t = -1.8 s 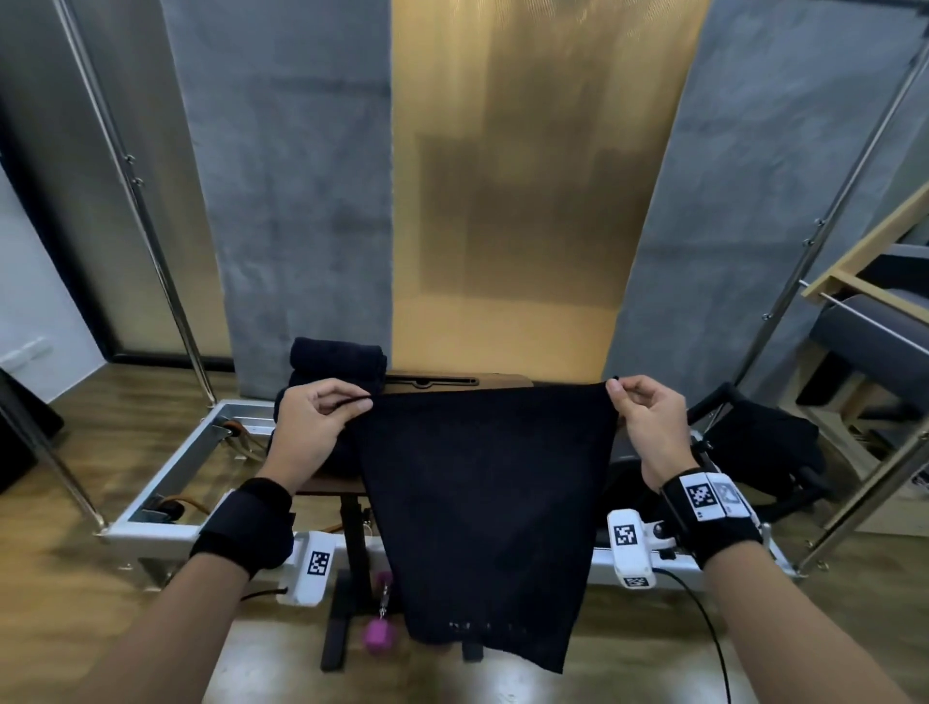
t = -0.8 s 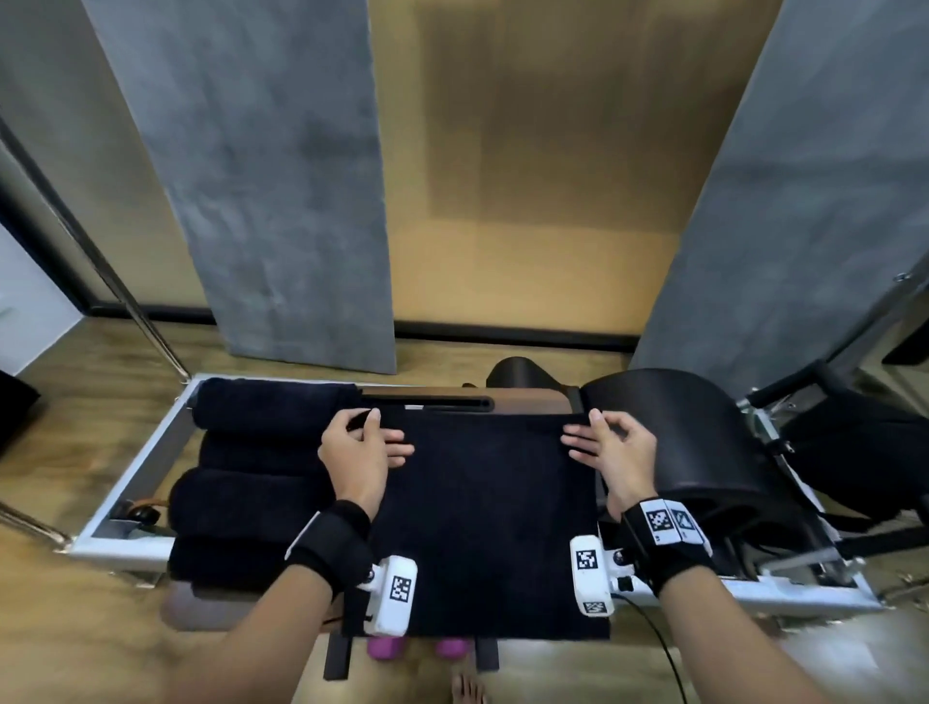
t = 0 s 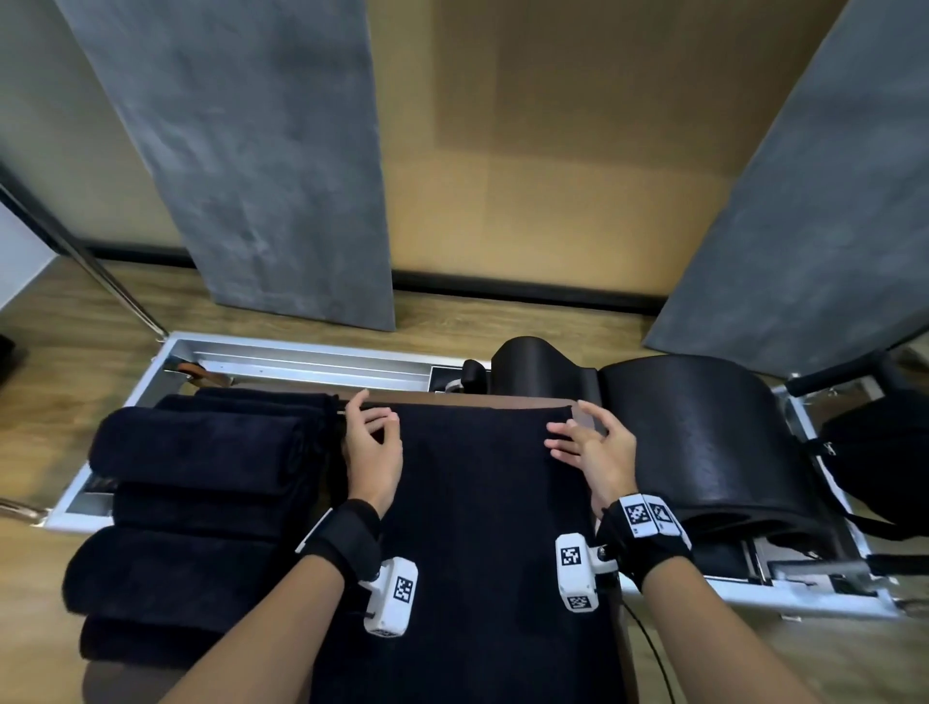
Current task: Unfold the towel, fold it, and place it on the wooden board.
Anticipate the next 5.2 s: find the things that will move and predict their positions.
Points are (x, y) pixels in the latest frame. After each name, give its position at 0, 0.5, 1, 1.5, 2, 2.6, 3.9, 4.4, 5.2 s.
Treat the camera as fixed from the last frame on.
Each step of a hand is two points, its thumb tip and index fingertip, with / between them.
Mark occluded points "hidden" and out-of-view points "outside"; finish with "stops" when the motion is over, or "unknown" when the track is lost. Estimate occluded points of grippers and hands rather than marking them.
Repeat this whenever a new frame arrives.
dark navy towel: (476, 559) (455, 603) (458, 648) (456, 615) (462, 591) (462, 591) (456, 564) (480, 510) (472, 498)
left hand: (388, 419)/(366, 394) (368, 609)/(378, 611) outside (410, 536)/(411, 544) (387, 591)/(372, 588) (368, 602)/(343, 554) (345, 602)/(352, 608) (357, 430)/(363, 433) (375, 437)/(371, 419)
right hand: (573, 425)/(576, 408) (546, 609)/(546, 601) outside (524, 536)/(529, 546) (543, 589)/(559, 582) (577, 600)/(592, 574) (574, 669)/(558, 656) (598, 432)/(593, 427) (558, 426)/(565, 424)

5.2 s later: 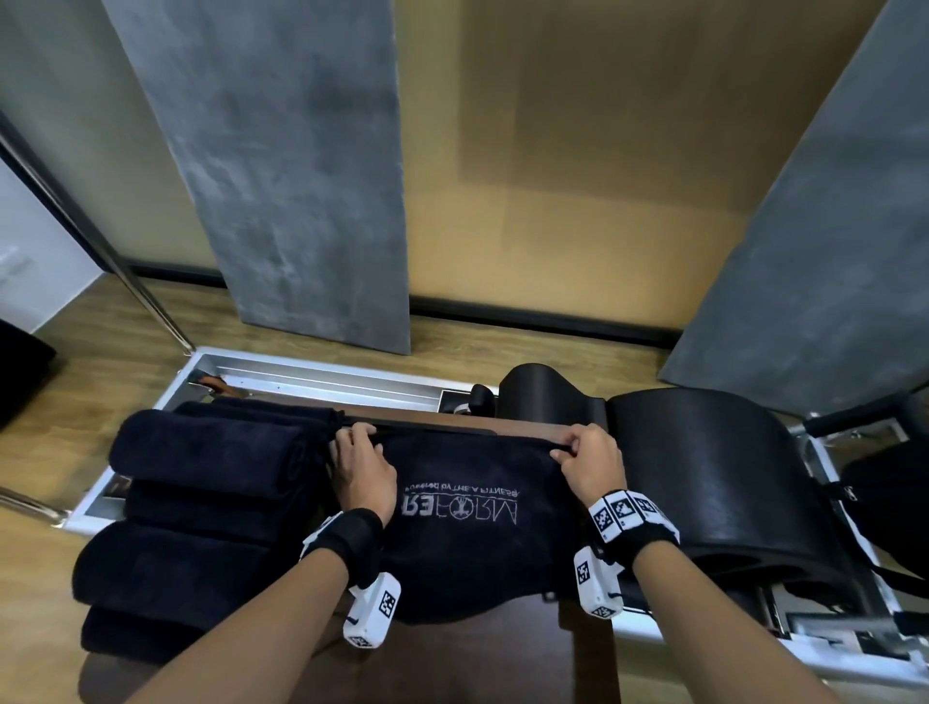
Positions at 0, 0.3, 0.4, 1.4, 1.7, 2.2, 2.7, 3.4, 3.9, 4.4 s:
dark navy towel: (467, 520) (466, 517) (474, 518) (426, 675) (424, 670) (409, 672) (439, 671) (447, 636) (457, 577) (461, 574)
left hand: (375, 453)/(373, 436) (373, 452)/(375, 436) (371, 452)/(376, 444) (137, 477)/(109, 488) (141, 488)/(121, 505) (115, 545)/(113, 555) (179, 483)/(185, 493) (264, 634)/(272, 641) (323, 510)/(328, 510) (402, 527)/(393, 505)
right hand: (556, 451)/(562, 450) (565, 446)/(571, 430) (578, 442)/(583, 424) (789, 552)/(811, 576) (763, 562)/(775, 570) (759, 633)/(770, 634) (741, 542)/(747, 544) (630, 683)/(635, 690) (583, 512)/(592, 520) (556, 533)/(551, 531)

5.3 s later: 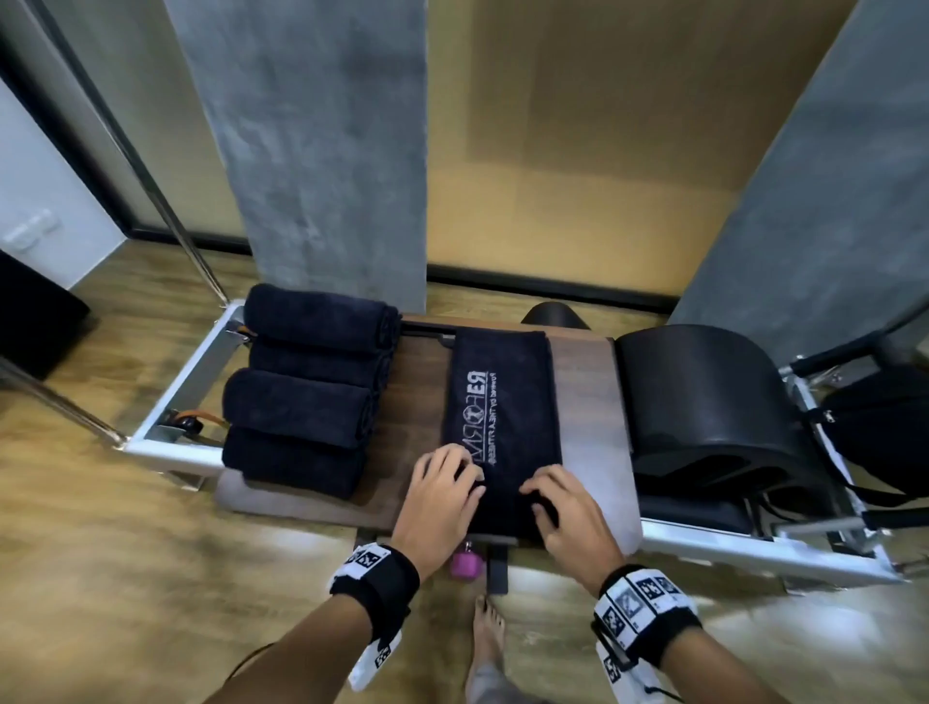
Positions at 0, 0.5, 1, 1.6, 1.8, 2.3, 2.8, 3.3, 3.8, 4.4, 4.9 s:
dark navy towel: (502, 428) (499, 435) (500, 431) (497, 430) (497, 425) (496, 421) (500, 418) (498, 411) (505, 409) (503, 406) (508, 394)
left hand: (479, 493)/(476, 487) (457, 528)/(455, 518) (436, 486)/(445, 498) (465, 524)/(455, 502) (452, 482)/(449, 487) (451, 452)/(443, 454) (471, 463)/(475, 463) (469, 443)/(472, 442) (473, 431)/(475, 440) (477, 435)/(479, 403) (482, 390)/(466, 375)
right hand: (541, 512)/(524, 499) (529, 545)/(534, 511) (516, 527)/(523, 493) (543, 515)/(511, 491) (541, 507)/(509, 484) (531, 487)/(514, 479) (536, 463)/(540, 465) (516, 473)/(502, 454) (507, 456)/(513, 436) (533, 426)/(516, 402) (529, 420)/(527, 381)

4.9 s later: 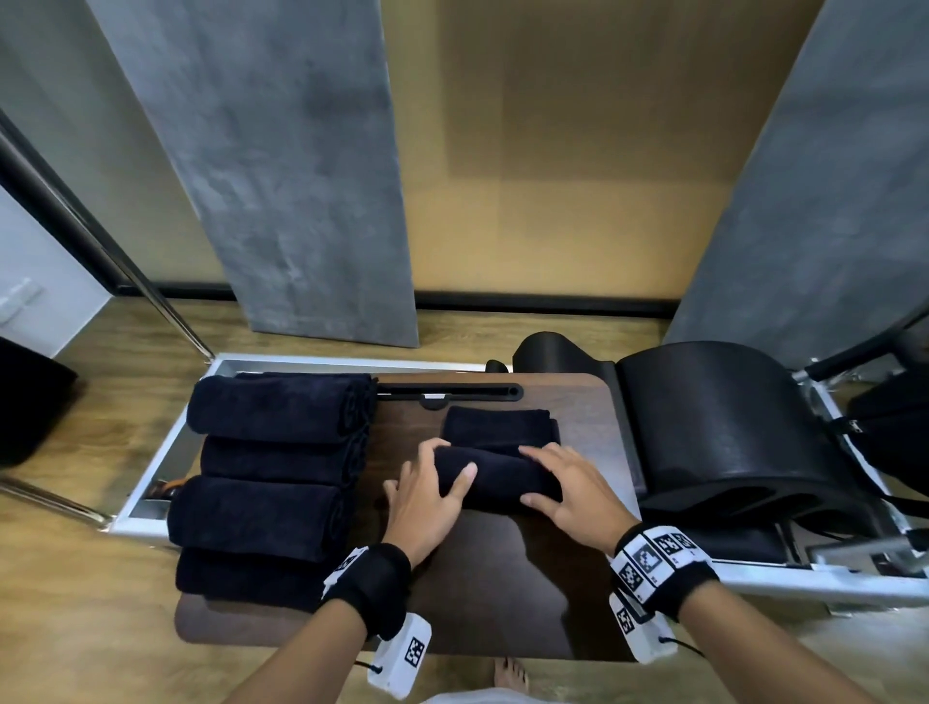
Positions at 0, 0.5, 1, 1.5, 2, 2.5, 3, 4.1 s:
dark navy towel: (498, 467) (502, 459) (506, 448) (528, 431) (335, 467) (226, 476) (224, 472) (216, 490)
left hand: (468, 467)/(450, 448) (467, 421)/(445, 448) (462, 410)/(449, 432) (478, 398)/(465, 403) (282, 402)/(291, 423) (155, 409)/(180, 442) (196, 457)/(196, 432) (544, 573)/(538, 585)
right hand: (523, 497)/(518, 450) (524, 479)/(530, 445) (531, 428)/(550, 438) (558, 425)/(574, 405) (391, 437)/(402, 433) (284, 458)/(312, 452) (277, 462)/(308, 448) (551, 567)/(539, 577)

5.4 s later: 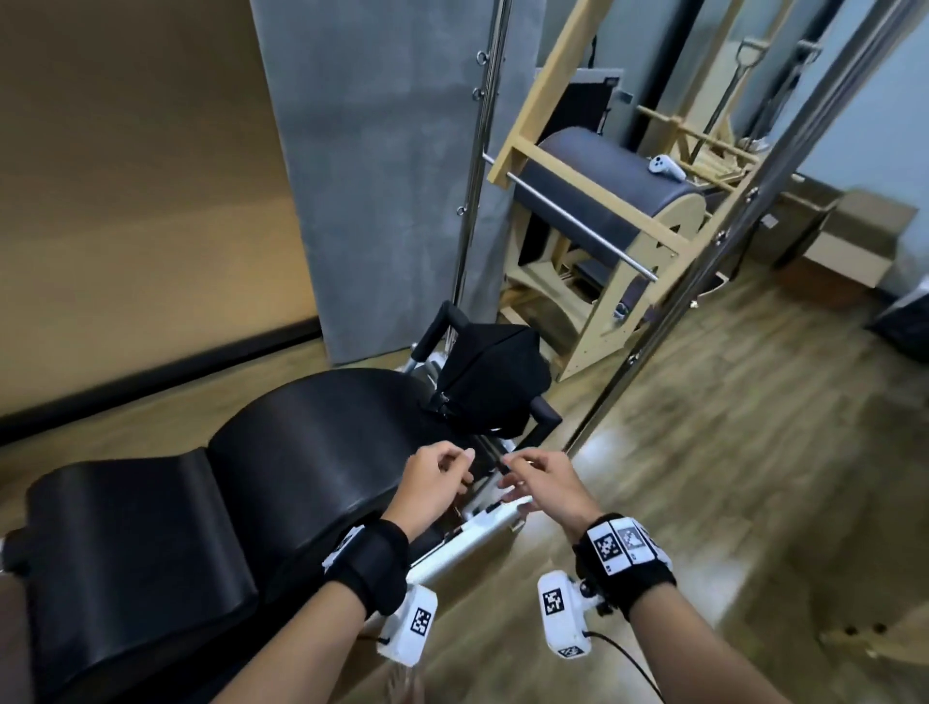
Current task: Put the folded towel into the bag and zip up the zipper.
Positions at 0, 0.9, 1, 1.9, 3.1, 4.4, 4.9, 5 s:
black duffel bag: (491, 377) (491, 377) (492, 380) (489, 380) (446, 417) hidden hidden hidden
left hand: (471, 452)/(473, 469) (465, 368)/(460, 372) (464, 376)/(457, 377) (447, 370)/(442, 372) (360, 438)/(329, 381) unknown
right hand: (508, 457)/(500, 469) (515, 337)/(516, 335) (517, 338)/(519, 336) (528, 334)/(530, 324) (514, 318)/(473, 289) outside outside outside

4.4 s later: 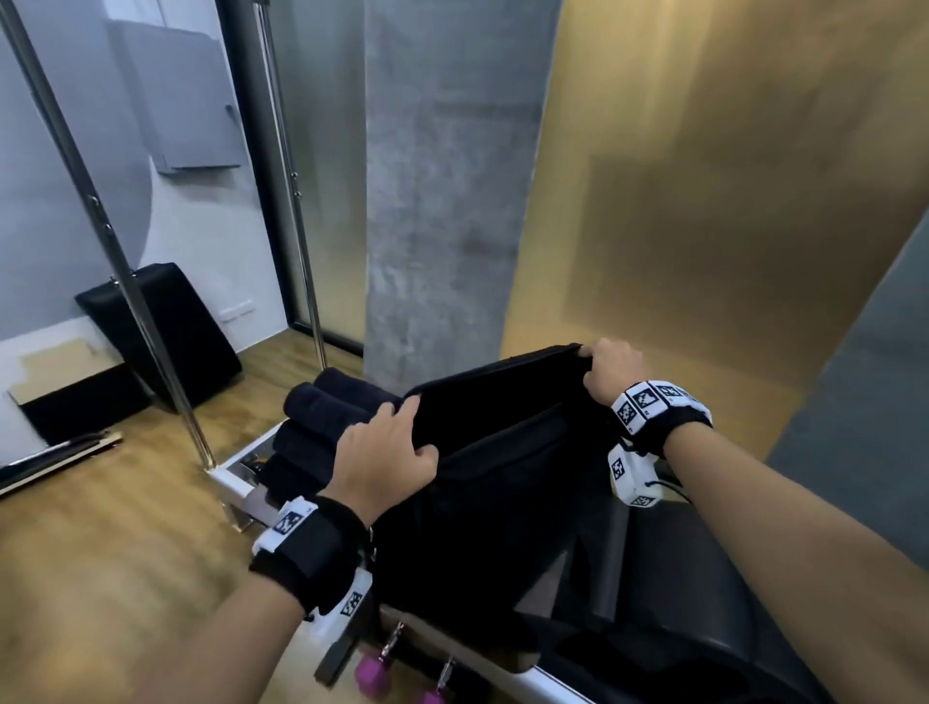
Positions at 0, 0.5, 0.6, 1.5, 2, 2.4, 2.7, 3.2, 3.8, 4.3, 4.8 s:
dark navy towel: (327, 411) (327, 411) (327, 411) (327, 411) (327, 411) (327, 411) (334, 417) (321, 407) (404, 387) (467, 416) hidden
black duffel bag: (486, 494) (430, 449) (437, 444) (402, 431) (387, 435) (292, 399) (292, 399) (292, 399) (292, 399) (389, 441) (409, 422)
left hand: (428, 447)/(422, 395) (415, 466)/(409, 403) (421, 465)/(414, 408) (394, 422)/(401, 411) (404, 430)/(419, 398) (366, 388)/(362, 389) (317, 414)/(319, 437) (306, 388)/(321, 405) (377, 338)/(405, 368) (406, 430)/(411, 410) (395, 434)/(422, 393)
right hand: (604, 373)/(578, 354) (502, 374)/(495, 353) (503, 377)/(492, 358) (511, 433)/(528, 410) (482, 457)/(496, 430) (398, 390)/(400, 374) (320, 425)/(340, 397) (304, 417)/(320, 395) (378, 359)/(381, 376) (459, 373)/(472, 387) (451, 433)/(461, 438)

